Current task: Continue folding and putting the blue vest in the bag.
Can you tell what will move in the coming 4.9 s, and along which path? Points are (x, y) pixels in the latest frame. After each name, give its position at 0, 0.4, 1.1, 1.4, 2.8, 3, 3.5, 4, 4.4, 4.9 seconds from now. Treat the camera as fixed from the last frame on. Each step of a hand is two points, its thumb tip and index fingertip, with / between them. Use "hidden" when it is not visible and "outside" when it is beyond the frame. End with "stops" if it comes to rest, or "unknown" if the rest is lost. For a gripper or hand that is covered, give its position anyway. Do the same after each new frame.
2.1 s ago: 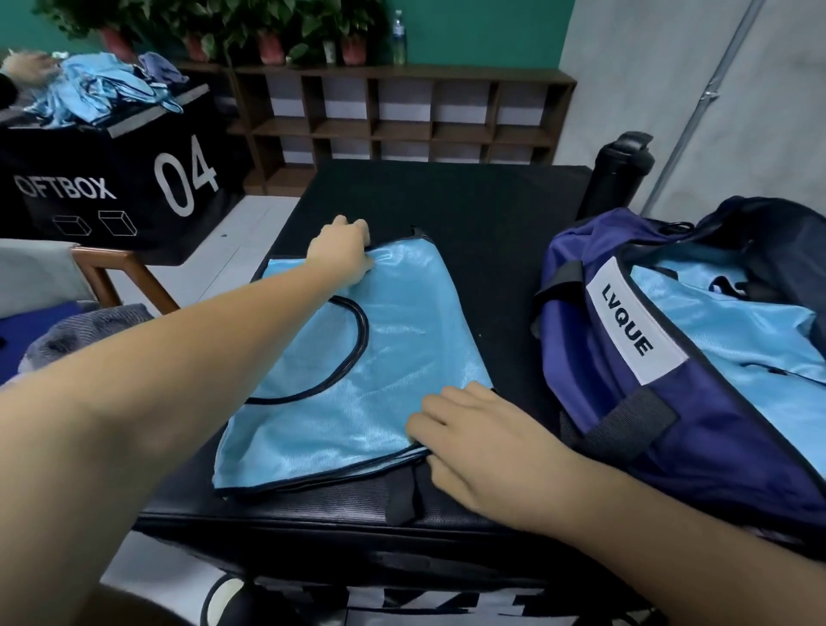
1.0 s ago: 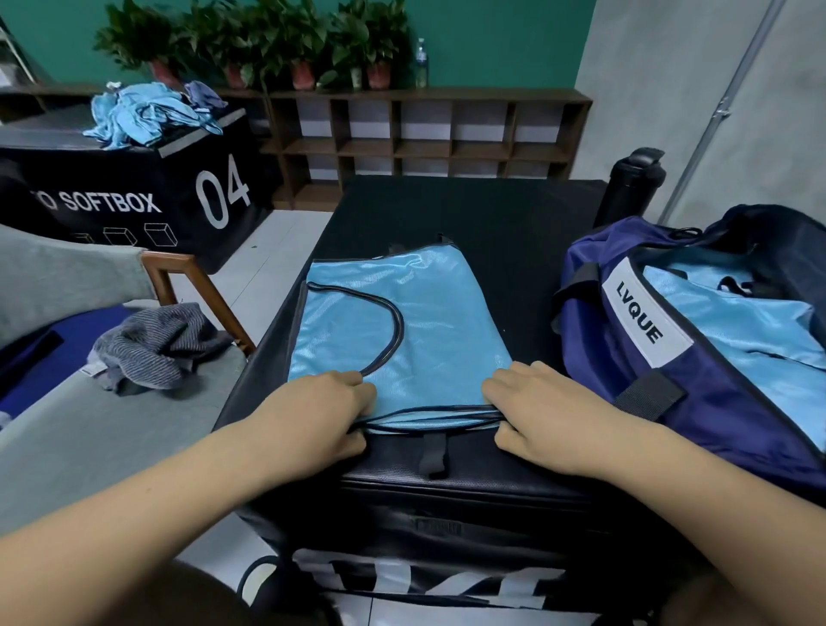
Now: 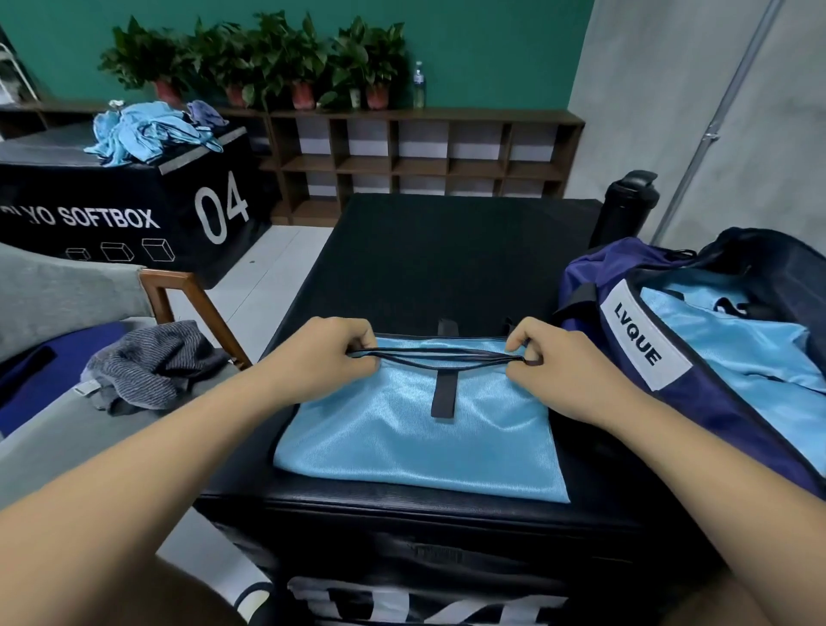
light blue satin vest: (423, 419) (428, 409) (423, 405) (441, 404) (396, 392) (383, 385) (426, 394) (443, 408) (434, 395) (422, 389)
left hand: (375, 361)/(364, 364) (389, 348)/(380, 348) (381, 342)/(380, 340) (427, 399)/(428, 388) (318, 352)/(300, 351) (309, 332)/(294, 336) (413, 329)/(410, 319) (475, 380)/(461, 327) (400, 359)/(410, 326) (385, 324)/(389, 329)
right hand: (512, 367)/(513, 356) (514, 350)/(517, 335) (474, 384)/(481, 386) (460, 392)/(448, 373) (477, 380)/(467, 371) (478, 382)/(467, 372) (482, 391)/(462, 332) (475, 359)/(466, 329) (451, 398)/(462, 338) (467, 417)/(420, 392)

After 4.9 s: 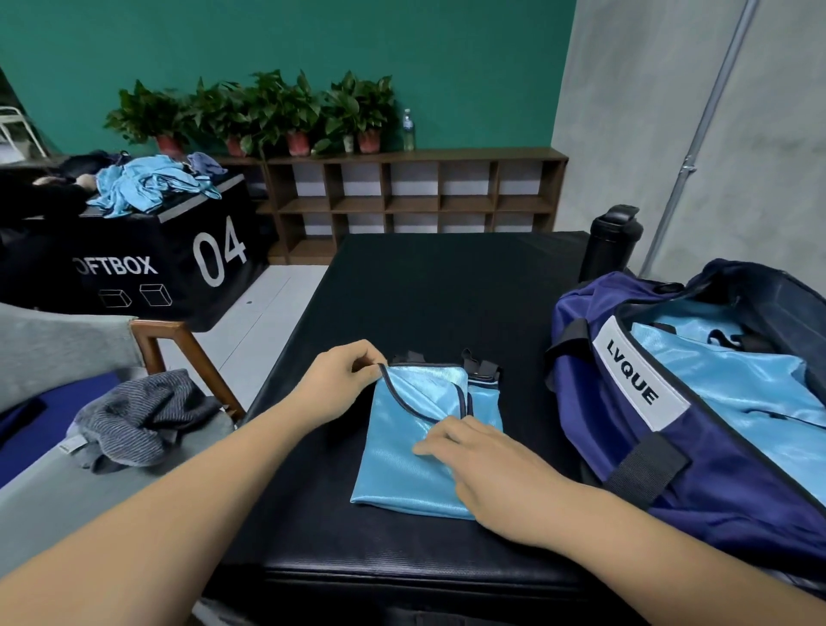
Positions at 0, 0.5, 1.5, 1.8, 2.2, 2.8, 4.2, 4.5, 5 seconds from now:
light blue satin vest: (416, 436) (416, 438) (421, 443) (427, 443) (433, 436) (440, 474) (450, 470) (525, 369) (719, 321)
left hand: (376, 368)/(380, 373) (378, 353)/(381, 365) (419, 397)/(429, 351) (415, 474)/(420, 437) (402, 506)/(407, 493) (417, 430)/(408, 430) (366, 390)/(382, 409) (387, 389)/(407, 397) (536, 364)/(552, 362)
right hand: (462, 466)/(412, 441) (471, 472)/(417, 404) (446, 479)/(417, 443) (452, 525)/(431, 459) (454, 525)/(429, 470) (462, 428)/(470, 436) (442, 459)/(451, 446) (534, 353)/(541, 344) (763, 296)/(759, 287)

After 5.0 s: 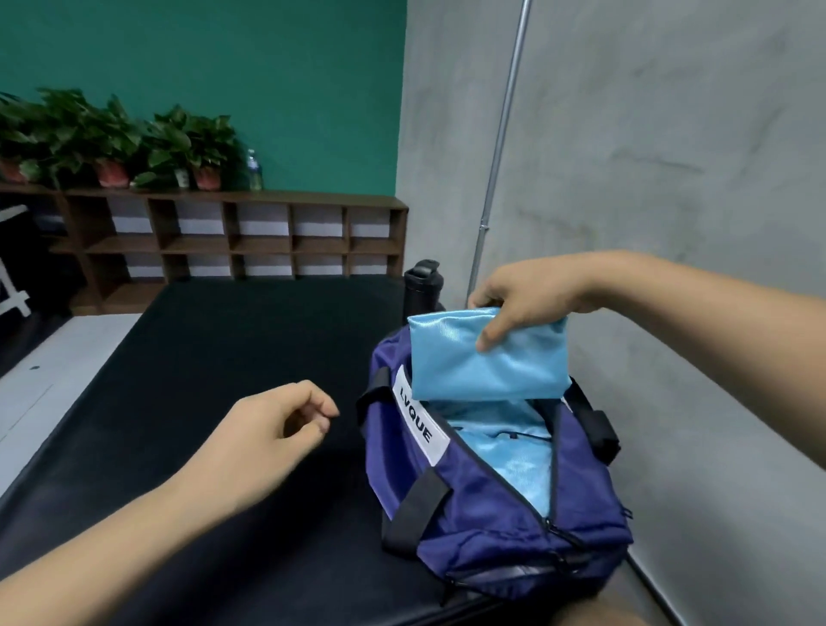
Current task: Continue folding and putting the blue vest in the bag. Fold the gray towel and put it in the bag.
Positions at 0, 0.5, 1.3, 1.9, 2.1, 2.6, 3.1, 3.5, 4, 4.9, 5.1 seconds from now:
light blue satin vest: (488, 358) (487, 376) (489, 376) (492, 370) (473, 361) (488, 365) (470, 362) stops
purple duffel bag: (497, 458) (497, 458) (519, 433) (527, 424) (530, 422) (531, 432) (152, 497) stops
left hand: (322, 425)/(333, 422) (464, 389)/(479, 366) (492, 384)/(497, 350) (475, 389)/(498, 337) (494, 400)/(500, 350) (498, 375)/(496, 350) (275, 414)/(279, 377) outside outside outside outside
right hand: (482, 347)/(482, 340) (471, 357)/(480, 345) (520, 286)/(526, 294) (525, 295)/(533, 303) (521, 298)/(531, 306) (505, 313)/(514, 317) (331, 368)/(330, 354) (104, 491)/(108, 470) (19, 552)/(43, 514) stops

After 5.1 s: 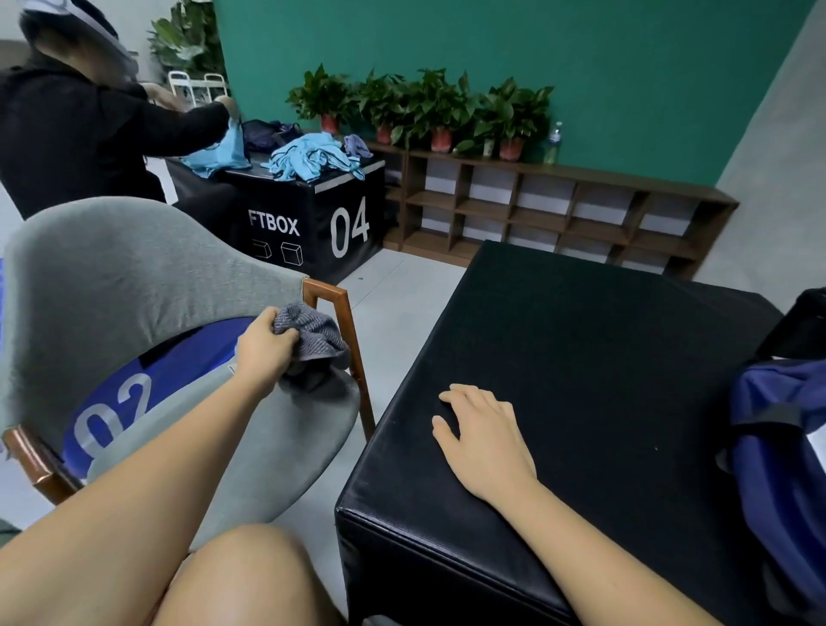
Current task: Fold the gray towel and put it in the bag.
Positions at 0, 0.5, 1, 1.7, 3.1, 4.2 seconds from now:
gray striped towel: (307, 341) (403, 297) (586, 358) (701, 402) (749, 244) (446, 222)
left hand: (291, 333)/(291, 332) (387, 253)/(387, 244) (627, 292)/(622, 276) (820, 261)/(753, 252) outside/(451, 17) (298, 124)/(293, 126)
right hand: (440, 413)/(442, 394) (492, 393)/(491, 367) (645, 385)/(667, 352) outside unknown

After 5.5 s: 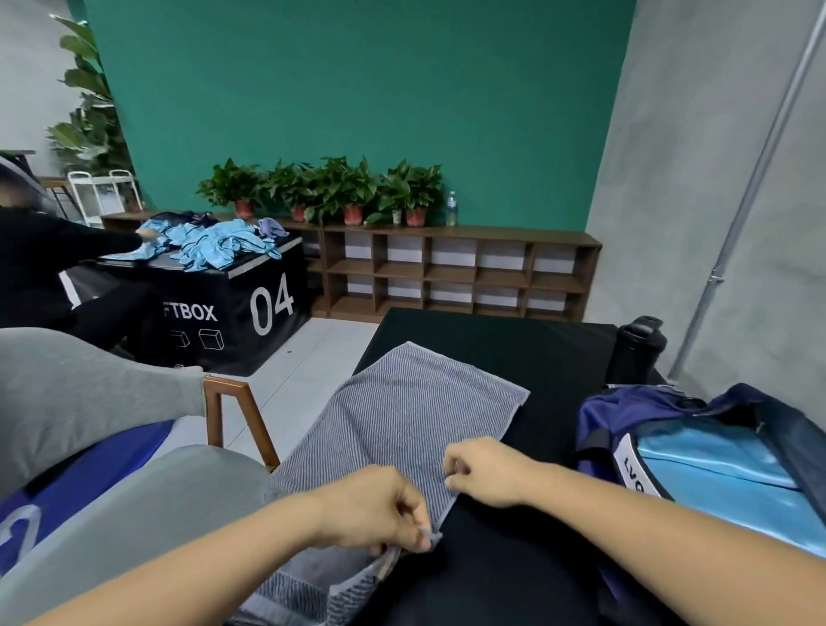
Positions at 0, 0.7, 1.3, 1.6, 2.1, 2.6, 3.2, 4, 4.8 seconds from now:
gray striped towel: (394, 445) (397, 495) (395, 503) (423, 492) (442, 484) (448, 457) (443, 428) (439, 461) (455, 533)
left hand: (428, 543)/(428, 542) (437, 608)/(447, 589) (368, 598)/(383, 577) (424, 612)/(441, 565) (420, 469)/(424, 468) (415, 456)/(420, 447) (416, 456)/(420, 448) (416, 429)/(389, 389) (481, 449)/(456, 417)
right hand: (448, 486)/(453, 480) (494, 479)/(507, 457) (450, 525)/(462, 511) (487, 483)/(494, 464) (516, 418)/(518, 426) (509, 371)/(507, 368) (512, 323)/(506, 322) (506, 380)/(499, 375) (527, 400)/(525, 404)

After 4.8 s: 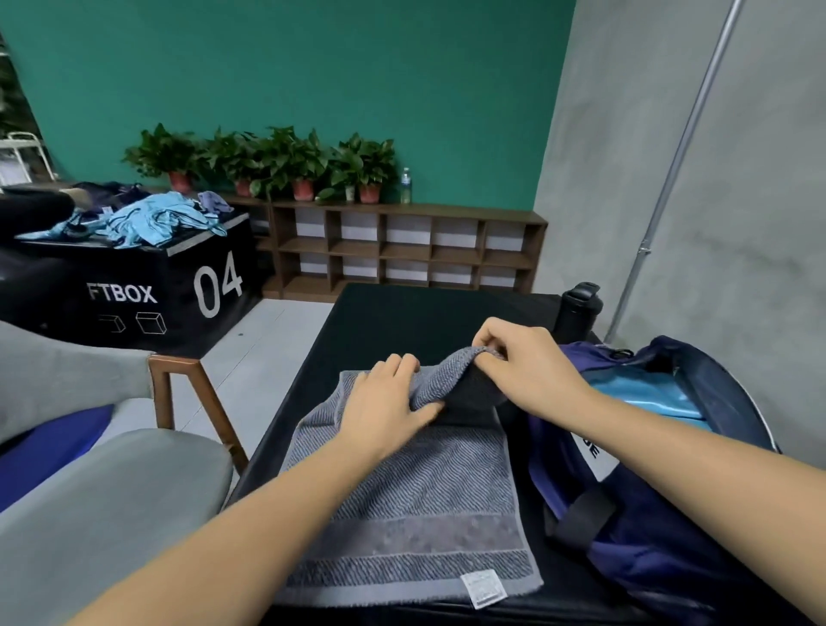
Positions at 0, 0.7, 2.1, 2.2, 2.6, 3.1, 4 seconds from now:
gray striped towel: (419, 478) (408, 477) (403, 515) (401, 514) (400, 519) (386, 506) (388, 498)
left hand: (441, 405)/(417, 377) (312, 378)/(312, 369) (253, 593)/(266, 588) (251, 609)/(267, 603) (236, 622)/(258, 620) (300, 438)/(299, 445) (291, 387)/(291, 385)
right hand: (482, 355)/(480, 358) (513, 377)/(517, 379) (540, 593)/(528, 594) (540, 595)/(526, 595) (521, 593)/(530, 597) (454, 510)/(454, 512) (428, 492)/(429, 484)

